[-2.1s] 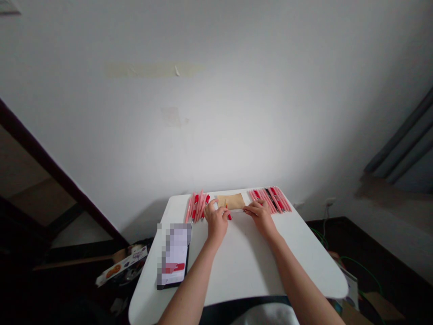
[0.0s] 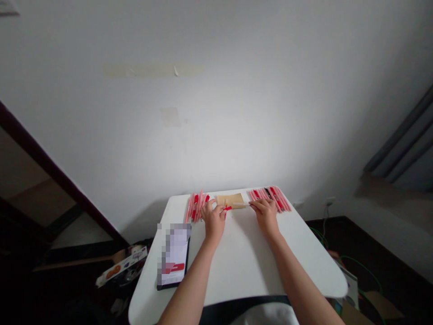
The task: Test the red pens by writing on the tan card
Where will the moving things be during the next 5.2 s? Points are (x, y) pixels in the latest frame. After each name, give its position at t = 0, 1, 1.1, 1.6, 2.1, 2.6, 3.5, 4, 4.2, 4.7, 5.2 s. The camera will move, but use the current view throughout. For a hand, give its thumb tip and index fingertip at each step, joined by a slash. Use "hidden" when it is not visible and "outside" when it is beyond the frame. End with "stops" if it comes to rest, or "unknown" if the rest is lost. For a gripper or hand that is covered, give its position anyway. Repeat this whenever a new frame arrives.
right hand: (253, 204)/(249, 203) (248, 207)/(245, 206) (248, 207)/(244, 206) (245, 209)/(241, 208) (246, 209)/(242, 207) (247, 208)/(244, 206) stops

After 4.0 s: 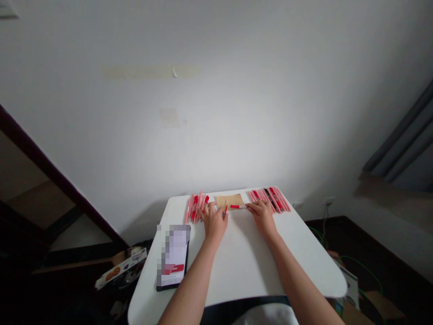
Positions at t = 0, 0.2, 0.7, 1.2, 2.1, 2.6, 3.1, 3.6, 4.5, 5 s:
thin red ink refill: (225, 209) (227, 209) (228, 209) (226, 206) (218, 200) (222, 203) stops
left hand: (226, 215)/(225, 214) (225, 213)/(225, 213) (224, 213)/(225, 213) (223, 209)/(223, 209) (214, 207)/(215, 206) (217, 209)/(218, 209) (218, 210)/(218, 209) (217, 211)/(218, 210) (212, 210)/(215, 210) (212, 209)/(215, 210)
right hand: (249, 206)/(245, 205) (248, 206)/(245, 205) (249, 206)/(246, 205) (249, 206)/(246, 205) (242, 213)/(239, 212) (247, 212)/(244, 209) (248, 211)/(246, 209) stops

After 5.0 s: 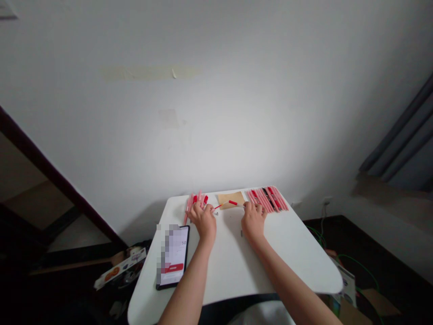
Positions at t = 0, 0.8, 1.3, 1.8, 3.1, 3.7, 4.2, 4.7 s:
clear pen barrel with red grip: (241, 206) (242, 206) (242, 207) (238, 208) (238, 208) (244, 205) (252, 199) (254, 205)
thin red ink refill: (219, 206) (220, 208) (223, 209) (229, 209) (232, 209) hidden hidden hidden
left hand: (210, 209)/(213, 210) (210, 211)/(213, 211) (213, 211)/(217, 212) (222, 211)/(223, 210) (221, 211)/(222, 210) (223, 210)/(222, 207) (232, 217)/(232, 217) (241, 228)/(239, 229)
right hand: (249, 211)/(245, 207) (250, 212)/(246, 207) (250, 210)/(246, 206) (243, 208)/(241, 206) (243, 209)/(240, 206) (250, 206)/(247, 203) (258, 199)/(256, 196) (262, 208)/(259, 203)

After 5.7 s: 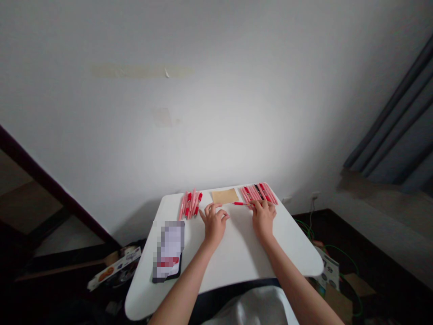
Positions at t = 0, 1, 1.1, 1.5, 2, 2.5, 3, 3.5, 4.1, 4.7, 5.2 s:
clear pen barrel with red grip: (247, 205) (242, 209) (242, 209) (241, 209) (240, 211) (238, 211) (238, 211) (240, 209) stops
small metal pen spring: (229, 217) (223, 211) (223, 212) (224, 213) (224, 214) (224, 212) stops
left hand: (227, 217)/(227, 218) (220, 212)/(222, 213) (220, 212)/(222, 213) (222, 213)/(223, 214) (223, 214)/(224, 215) (222, 213)/(223, 213) (221, 212)/(222, 212) (213, 213)/(212, 208) (210, 215)/(209, 213) (212, 213)/(213, 212) (218, 210)/(216, 214)
right hand: (253, 206)/(251, 203) (249, 208)/(246, 206) (248, 208)/(245, 206) (247, 208)/(244, 206) (246, 209)/(242, 207) (243, 210)/(240, 209) (242, 211)/(239, 210) (245, 209)/(241, 207) stops

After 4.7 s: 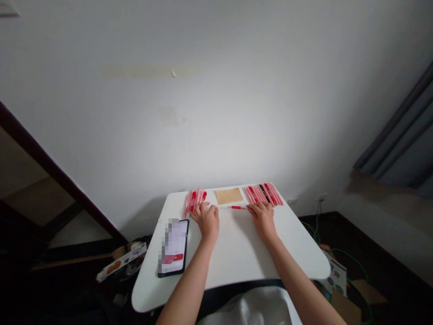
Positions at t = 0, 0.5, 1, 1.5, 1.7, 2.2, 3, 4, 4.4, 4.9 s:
small silver pen tip cone: (216, 209) (223, 209) (224, 210) (224, 209) (225, 210) (226, 211) hidden hidden hidden hidden
left hand: (216, 212)/(217, 211) (222, 209)/(220, 213) (222, 209)/(221, 213) (222, 208)/(221, 213) (223, 209)/(222, 213) (224, 209)/(223, 213) stops

